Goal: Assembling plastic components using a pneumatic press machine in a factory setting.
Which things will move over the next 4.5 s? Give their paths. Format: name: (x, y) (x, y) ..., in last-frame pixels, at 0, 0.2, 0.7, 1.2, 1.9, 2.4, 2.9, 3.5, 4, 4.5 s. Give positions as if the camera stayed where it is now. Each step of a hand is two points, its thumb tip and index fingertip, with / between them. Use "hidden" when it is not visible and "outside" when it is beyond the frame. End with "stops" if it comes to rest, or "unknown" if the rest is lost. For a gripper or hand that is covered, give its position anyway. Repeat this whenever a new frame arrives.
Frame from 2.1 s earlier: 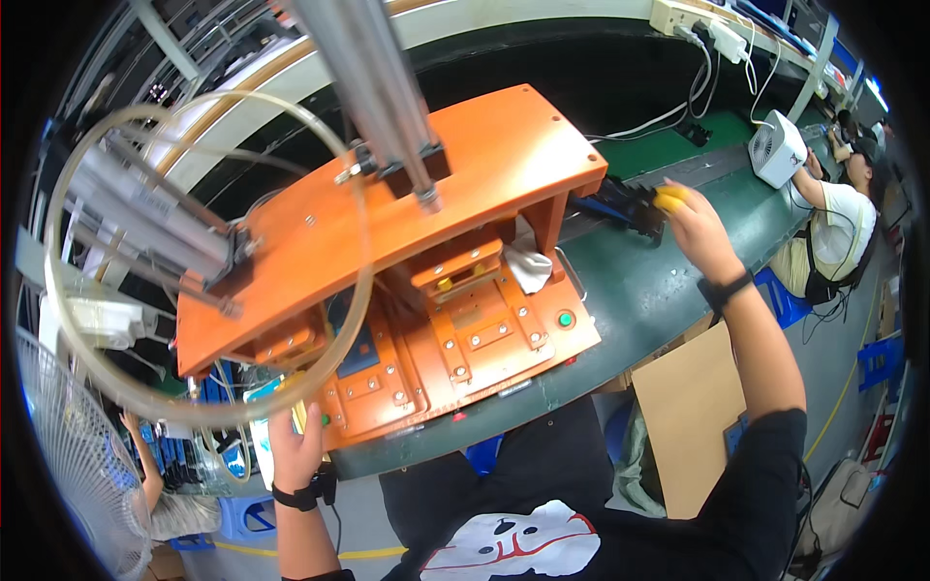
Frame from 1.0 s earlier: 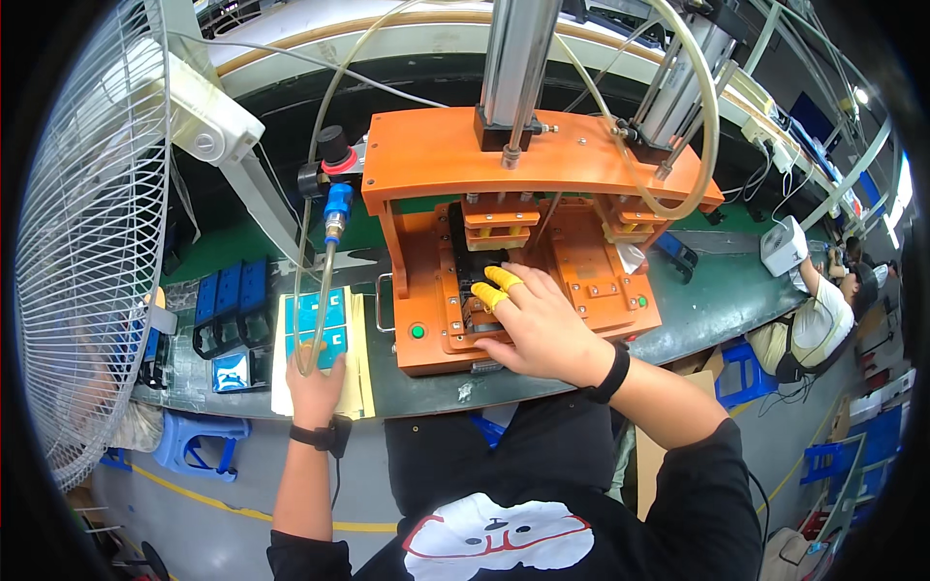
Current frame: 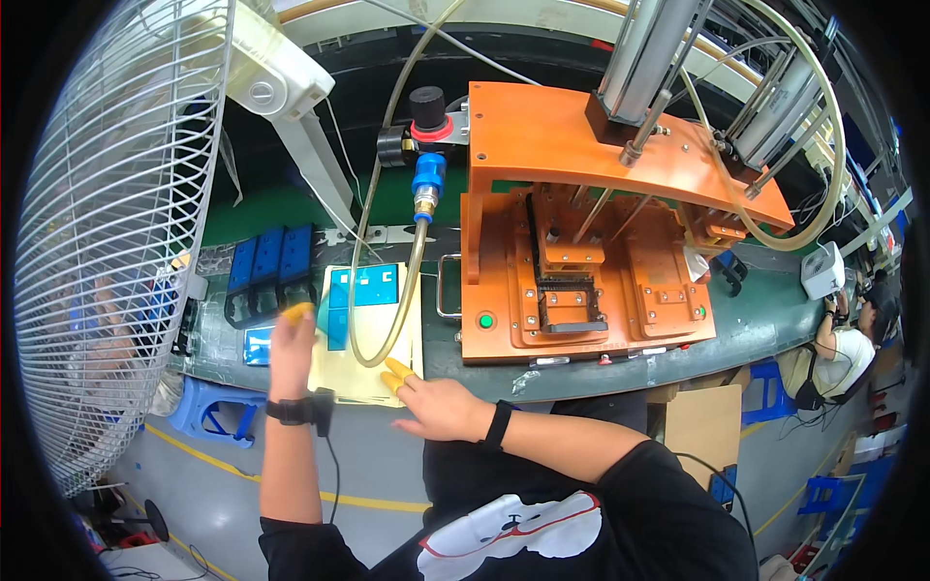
black plastic housing with blue panel: (729, 269) (729, 269) (729, 269) (729, 269) (729, 269) (735, 252) (754, 267) hidden hidden hidden
black plastic housing with handle: (564, 285) (564, 285) (604, 291) (709, 290) (721, 234) hidden hidden hidden hidden hidden
black plastic housing with handle: hidden hidden hidden hidden hidden hidden hidden (703, 182) (724, 257) (623, 352)
blue adhesive film: (337, 311) (234, 314) (448, 443) (518, 372) (548, 266) stops
left hand: (299, 315)/(301, 311) (197, 320)/(196, 315) (410, 437)/(424, 419) (479, 358)/(494, 345) (512, 234)/(515, 222) (509, 204)/(510, 191) (487, 258)/(491, 240) (519, 311)/(501, 287) (450, 317)/(455, 287) (410, 339)/(405, 315)
right hand: (399, 426)/(395, 387) (399, 434)/(390, 394) (558, 363)/(566, 330) (654, 355)/(657, 330) (712, 243)/(706, 243) (717, 265)/(735, 244) (747, 298)/(762, 285) (706, 200)/(713, 191) (745, 269)/(743, 264) (669, 443)/(677, 416)

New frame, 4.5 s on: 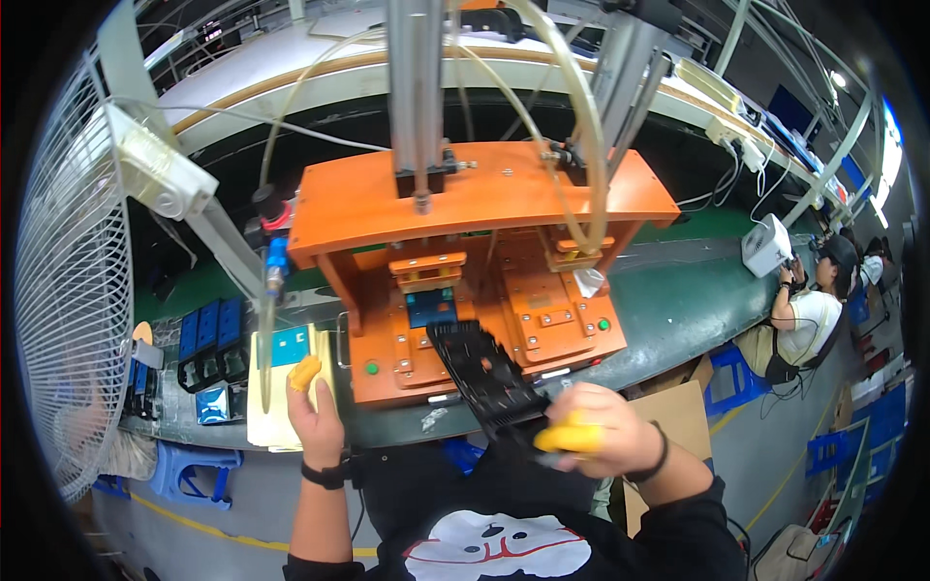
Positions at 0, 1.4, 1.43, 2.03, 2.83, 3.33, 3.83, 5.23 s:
black plastic housing with handle: (491, 381) (442, 310) (442, 310) (442, 310) (442, 310) (442, 310) (442, 310) (652, 255)
blue adhesive film: (285, 347) (299, 419) (297, 419) (342, 438) (459, 438) (492, 456) (460, 442) (443, 307)
pale yellow backing sheet: (282, 386) (285, 440) (284, 440) (369, 471) (604, 504) (602, 507) (607, 523) hidden
left hand: (322, 385)/(316, 365) (288, 435)/(284, 429) (291, 439)/(286, 434) (403, 515)/(383, 481) (417, 437)/(423, 425) (442, 444)/(446, 436) (421, 442)/(423, 433) (235, 355)/(235, 341)
right hand: (554, 466)/(555, 438) (370, 436)/(368, 387) (363, 429)/(367, 380) (375, 452)/(372, 453) (605, 517)/(595, 516) (610, 519)/(602, 516) (613, 537)/(612, 535) (678, 285)/(670, 282)

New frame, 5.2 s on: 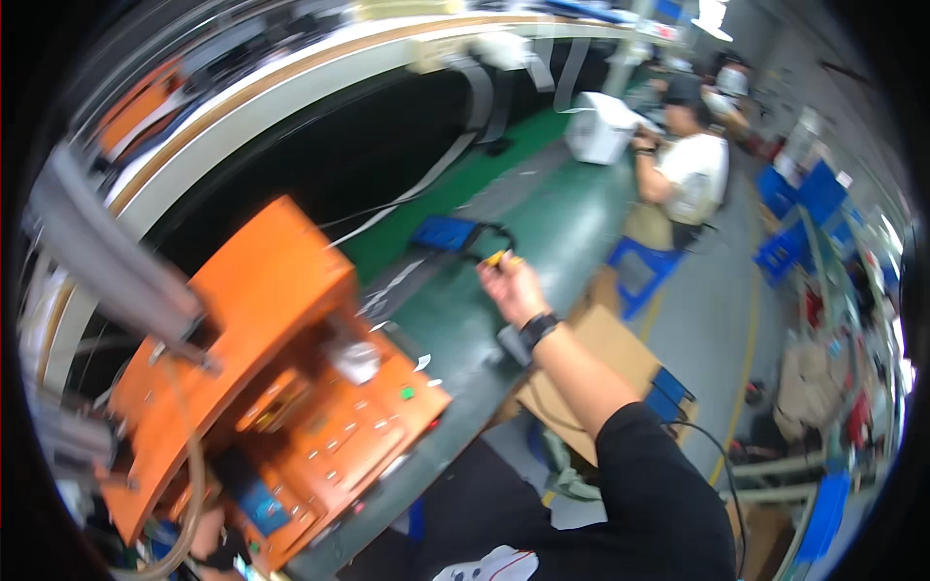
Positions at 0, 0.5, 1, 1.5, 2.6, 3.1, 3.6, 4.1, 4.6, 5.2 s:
black plastic housing with handle: hidden hidden (419, 278) (363, 553) (251, 503) (251, 503) (251, 503) (254, 495) (451, 429) (482, 227)
blue adhesive film: outside outside outside outside outside outside outside (290, 565) (251, 476) (251, 476)
left hand: (204, 553)/(196, 541) (213, 505)/(204, 492) (231, 465)/(223, 446) (263, 563)/(254, 551) outside outside outside (275, 577)/(276, 568) (225, 466)/(216, 452) (234, 470)/(224, 459)
right hand: (508, 252)/(496, 255) (346, 275)/(336, 258) (433, 262)/(428, 254) outside/(474, 561) outside/(265, 554) outside (312, 554)/(283, 543) (302, 535)/(287, 527) (545, 394)/(525, 383) (526, 255)/(515, 254)

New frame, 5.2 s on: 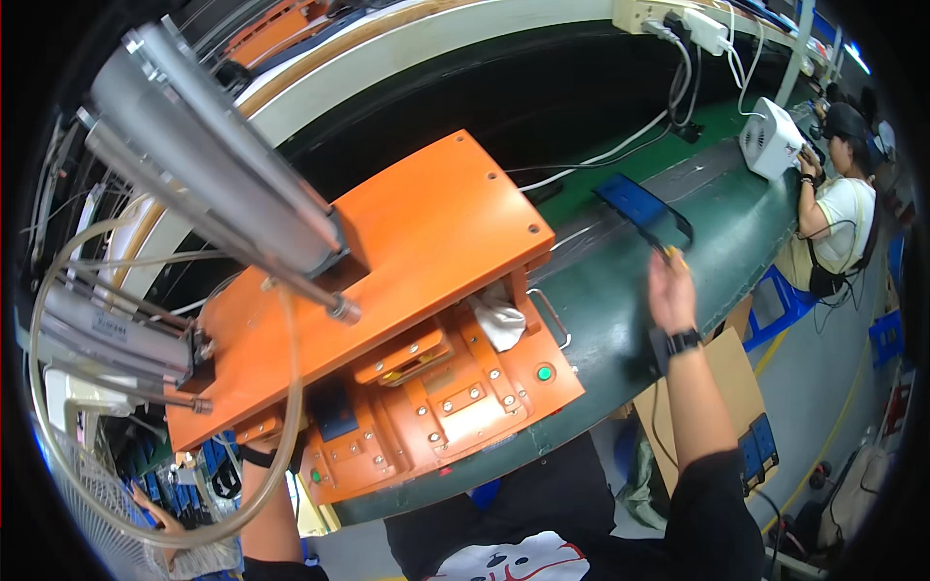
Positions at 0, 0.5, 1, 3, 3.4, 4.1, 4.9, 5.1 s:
black plastic housing with handle: hidden (517, 195) (631, 261) (338, 447) (338, 447) (394, 500) (675, 189) (637, 152)
blue adhesive film: (282, 483) (282, 483) (282, 483) (196, 488) (229, 489) (342, 479) (339, 414) (339, 414)
left hand: (315, 405)/(307, 391) (296, 433)/(290, 424) (303, 496)/(288, 484) (191, 495)/(192, 494) (291, 577)/(288, 569) (310, 466)/(298, 438) (302, 392)/(301, 375) (299, 394)/(298, 376)
right hand: (680, 253)/(669, 249) (528, 206)/(522, 189) (684, 255)/(674, 249) (336, 547)/(317, 523) (366, 511)/(344, 493) (502, 501)/(488, 486) (702, 221)/(695, 218) (651, 182)/(651, 188)

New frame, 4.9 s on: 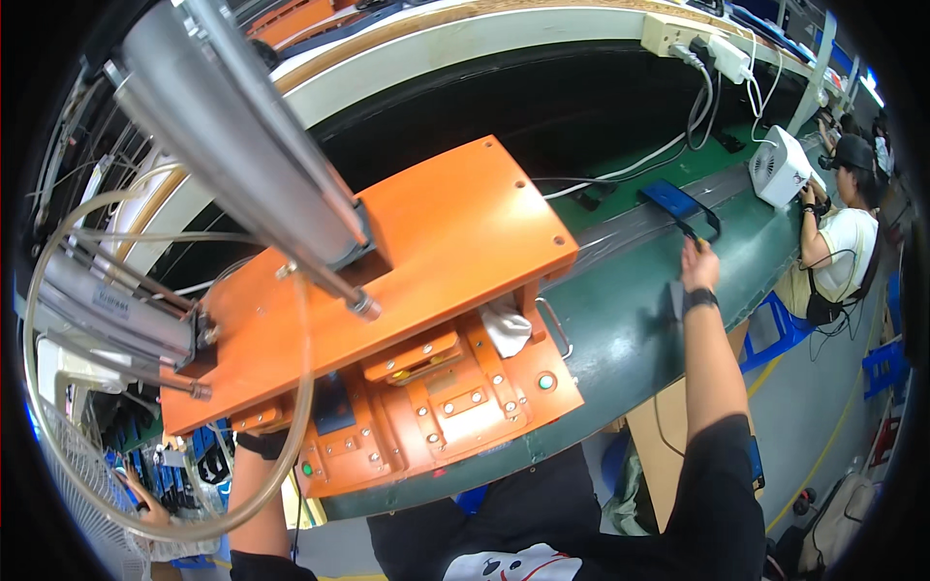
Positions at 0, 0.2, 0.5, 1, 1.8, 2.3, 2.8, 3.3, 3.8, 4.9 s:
black plastic housing with handle: (679, 209) (644, 171) hidden hidden hidden hidden hidden hidden hidden hidden
black plastic housing with handle: hidden hidden hidden (659, 353) (313, 419) (318, 419) (328, 433) stops
blue adhesive film: (249, 449) (249, 449) (249, 449) (249, 449) (259, 484) (263, 481) (275, 498) (274, 504) (280, 543) (366, 536)
pale yellow backing sheet: (255, 484) (255, 484) (255, 484) (255, 484) (268, 519) (280, 523) (287, 533) (289, 534) (413, 518) hidden
left hand: (297, 384)/(297, 367) (293, 386)/(293, 367) (299, 476)/(291, 458) (322, 515)/(298, 501) (317, 541)/(307, 542) (304, 494)/(281, 478) (325, 511)/(299, 493) (306, 516)/(297, 509) (244, 552)/(244, 533) (335, 527)/(336, 511)
right hand: (703, 243)/(696, 239) (656, 201)/(655, 207) (598, 211)/(594, 203) (747, 361)/(723, 346) (361, 483)/(358, 469) (352, 486)/(349, 462) (334, 525)/(321, 500) (334, 543)/(325, 516) (472, 512)/(481, 509) (667, 501)/(670, 495)

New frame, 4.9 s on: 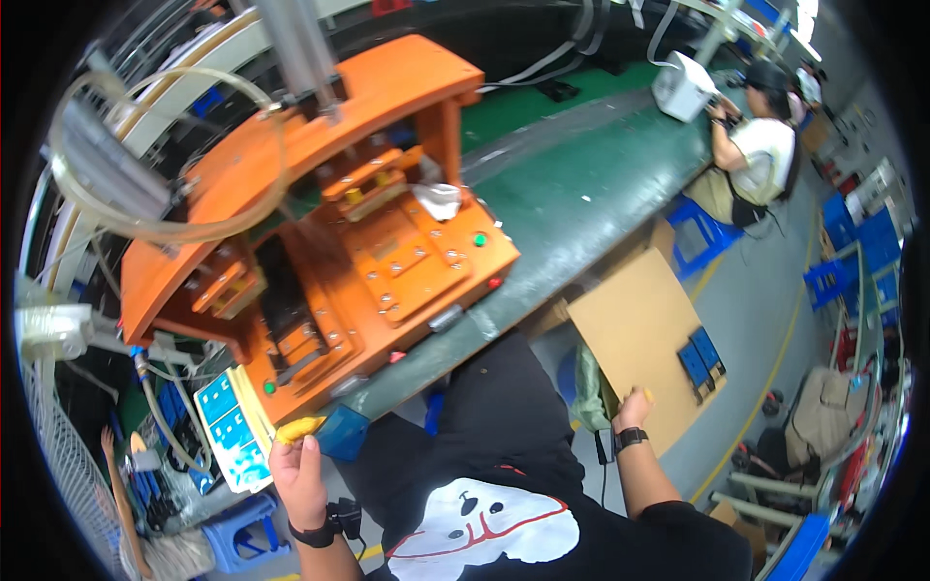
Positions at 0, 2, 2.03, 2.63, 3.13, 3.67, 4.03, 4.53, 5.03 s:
black plastic housing with handle: (288, 312) (438, 123) (444, 126) hidden hidden hidden hidden hidden hidden
black plastic housing with handle: hidden hidden hidden (544, 130) (406, 353) (284, 309) (285, 312) (306, 327) (306, 327)
blue adhesive film: (343, 433) (289, 304) (289, 304) (289, 304) (289, 304) hidden hidden hidden hidden
left hand: (310, 439)/(308, 421) (264, 373)/(247, 357) (275, 372)/(250, 351) (305, 391)/(267, 366) (281, 466)/(256, 455) (297, 470)/(272, 458) (292, 471)/(273, 462) (248, 459)/(243, 454) (196, 521)/(190, 514)
right hand: (637, 395)/(638, 390) (478, 132)/(478, 143) (471, 133)/(474, 145) (561, 119)/(561, 121) (520, 432)/(513, 393) (321, 368)/(294, 336) (317, 392)/(291, 342) (298, 493)/(281, 466) (333, 485)/(308, 467)

